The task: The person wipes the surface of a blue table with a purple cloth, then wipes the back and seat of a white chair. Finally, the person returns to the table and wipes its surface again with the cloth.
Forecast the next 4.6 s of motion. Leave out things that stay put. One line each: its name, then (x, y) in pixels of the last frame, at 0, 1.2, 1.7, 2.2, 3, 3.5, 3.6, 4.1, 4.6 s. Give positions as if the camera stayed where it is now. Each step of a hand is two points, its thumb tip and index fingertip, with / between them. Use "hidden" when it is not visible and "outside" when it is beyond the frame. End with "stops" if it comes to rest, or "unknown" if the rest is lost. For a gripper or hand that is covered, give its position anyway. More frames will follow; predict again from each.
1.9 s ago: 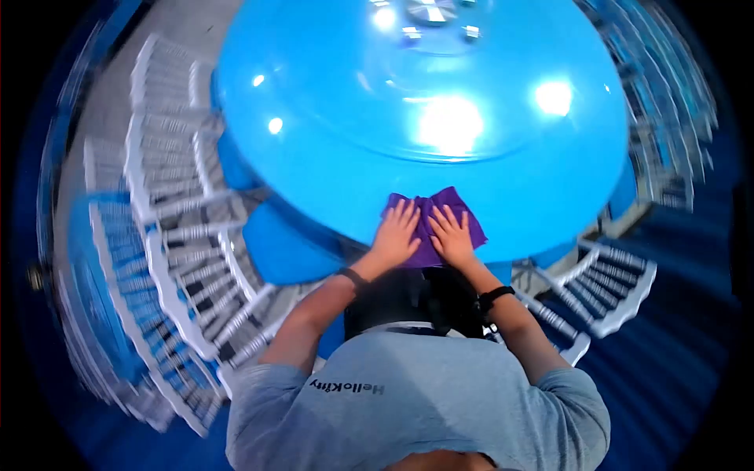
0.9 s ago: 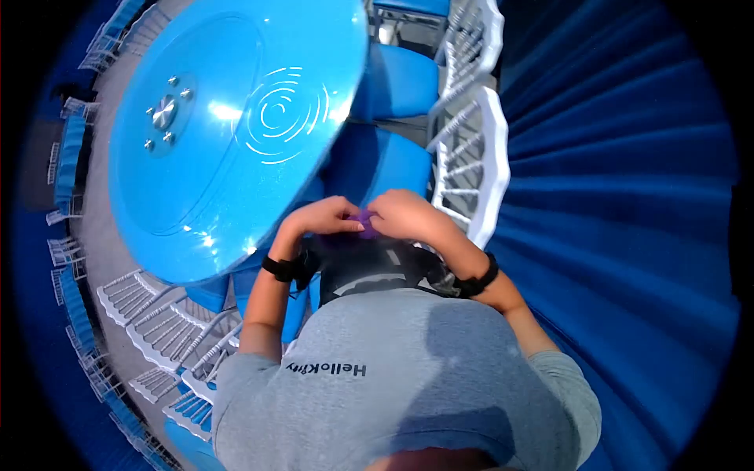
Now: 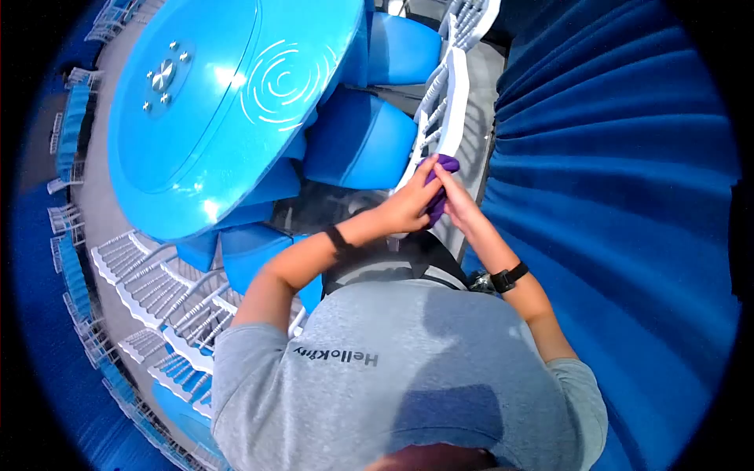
purple cloth: (439, 186) (442, 209) (425, 185) (416, 181) (351, 206) (402, 115) (410, 93) (484, 18) (454, 17)
white chair with blue seat: (395, 139) (395, 139) (386, 169) (373, 163) (345, 149) (348, 148) (367, 130) stops
left hand: (429, 209)/(450, 174) (408, 232)/(410, 205) (420, 217)/(399, 205) (406, 222)/(397, 205) (344, 247)/(326, 230) (401, 138)/(388, 119) (408, 115)/(401, 98) (485, 37)/(473, 18) (447, 40)/(443, 18)
right hand: (439, 166)/(423, 173) (437, 202)/(433, 215) (448, 164)/(427, 152) (438, 167)/(431, 156) (367, 194)/(351, 192) (424, 90)/(401, 86) (430, 69)/(409, 64) (494, 22)/(481, 6) (462, 13)/(451, 6)

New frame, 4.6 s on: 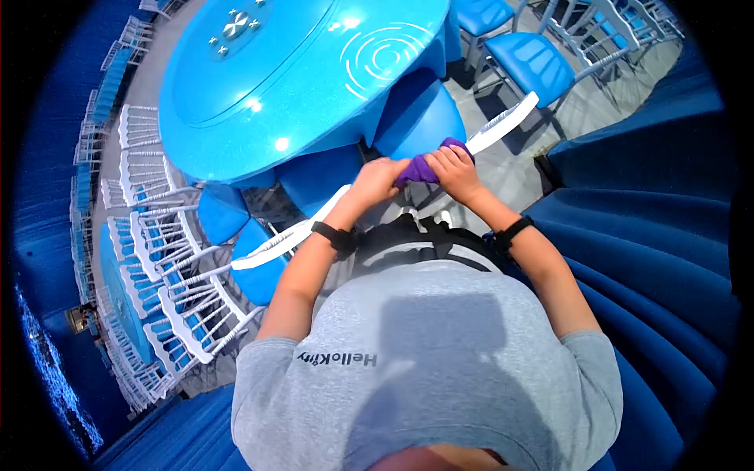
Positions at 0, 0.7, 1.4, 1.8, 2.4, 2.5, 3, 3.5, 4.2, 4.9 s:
purple cloth: (423, 168) (440, 170) (469, 160) (484, 155) (483, 165) (479, 162) (516, 139) (478, 165) (494, 158) (519, 137)
left hand: (396, 187)/(411, 163) (421, 188)/(426, 168) unknown
right hand: (435, 168)/(428, 156) (453, 166)/(444, 156) (500, 167)/(497, 141) (496, 169)/(498, 142) (446, 190)/(442, 169) (454, 189)/(451, 163) (497, 152)/(503, 128) (457, 190)/(465, 158) (475, 174)/(486, 146) (505, 147)/(506, 128)

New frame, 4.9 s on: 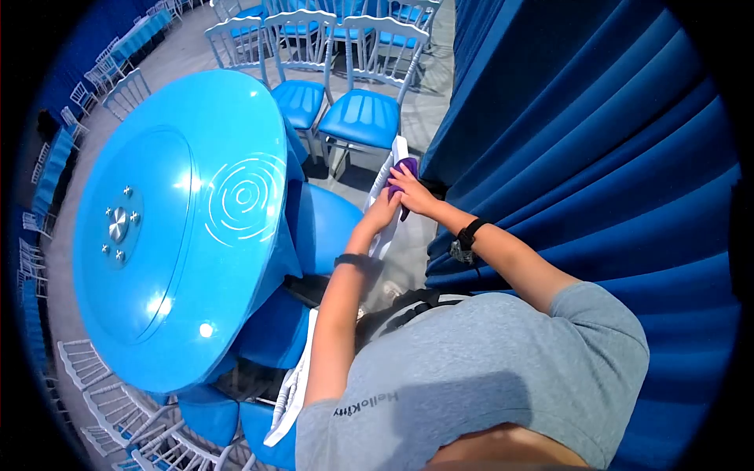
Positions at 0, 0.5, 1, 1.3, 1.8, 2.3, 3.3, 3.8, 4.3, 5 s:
purple cloth: (402, 179) (371, 262) (390, 232) (376, 254) (374, 271) (426, 176) (415, 85) (378, 49) (409, 34) (402, 34)
left hand: (401, 195)/(391, 185) (369, 295)/(355, 282) (386, 255)/(371, 235) (363, 280)/(356, 272) (371, 275)/(367, 264) (416, 179)/(410, 169) (414, 101)/(408, 107) (378, 50)/(375, 53) (385, 28)/(386, 28) (392, 31)/(392, 25)
right hand: (398, 194)/(388, 180) (375, 289)/(355, 279) (402, 233)/(379, 227) (386, 275)/(357, 260) (476, 131)/(451, 75) (584, 44)/(586, 5) (419, 71)/(413, 71) (384, 48)/(381, 46) (429, 33)/(427, 30) (409, 39)/(414, 38)

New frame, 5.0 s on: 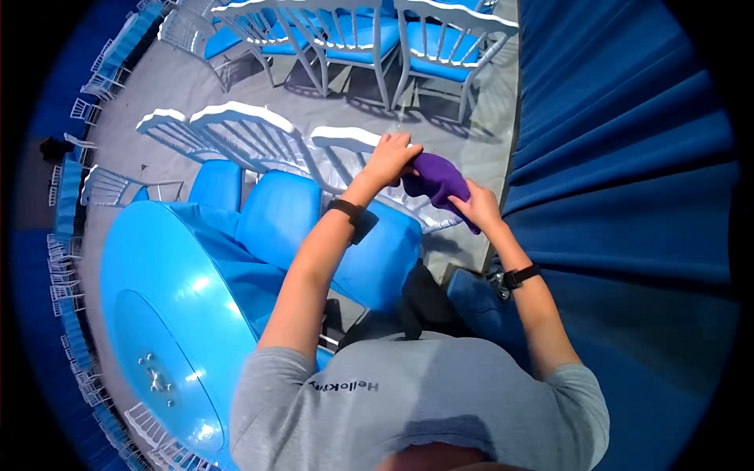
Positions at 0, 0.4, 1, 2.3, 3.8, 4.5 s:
purple cloth: (436, 179) (431, 173) (417, 161) (418, 166) (461, 154) (428, 31)
left hand: (415, 170)/(416, 151) (406, 165)/(409, 146) (396, 147)/(407, 135) (389, 125)/(390, 134) (454, 146)/(441, 141) (429, 36)/(414, 25)
right hand: (447, 198)/(460, 183) (445, 188)/(452, 177) (441, 181)/(453, 172) (409, 173)/(400, 168) (468, 162)/(466, 172) (427, 30)/(419, 33)

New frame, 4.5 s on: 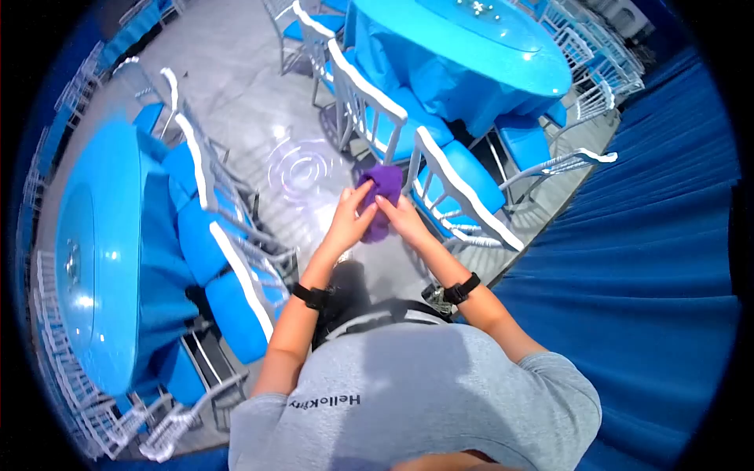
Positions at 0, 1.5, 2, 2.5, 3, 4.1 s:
purple cloth: (381, 198) (338, 58) (321, 27) (299, 20) (300, 14) outside
left hand: (373, 207)/(370, 182) (341, 52)/(348, 49) (314, 27)/(320, 16) (284, 24)/(284, 12) (299, 4)/outside outside
right hand: (377, 198)/(372, 193) (338, 63)/(341, 67) (322, 39)/(331, 32) (297, 16)/(307, 14) (303, 11)/(302, 16) outside

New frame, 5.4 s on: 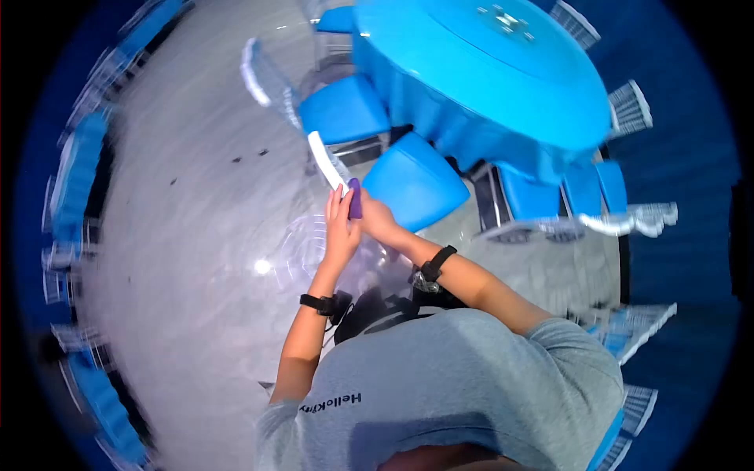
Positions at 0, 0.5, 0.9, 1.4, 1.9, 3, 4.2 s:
purple cloth: (355, 201) (394, 234) (503, 246) (549, 254) (505, 261) (306, 192) (247, 65)
white chair with blue seat: (386, 188) (399, 198) (434, 205) (458, 219) (459, 217) (463, 205) (463, 205)
left hand: (350, 224)/(350, 190) (381, 236)/(393, 211) (485, 252)/(493, 231) (533, 268)/(547, 257) (481, 272)/(490, 256) (294, 198)/(299, 192) (240, 52)/(239, 51)
right hand: (353, 217)/(360, 187) (392, 252)/(396, 233) (499, 255)/(498, 235) (546, 261)/(544, 249) (507, 270)/(508, 254) (312, 186)/(312, 183) (246, 72)/(259, 56)

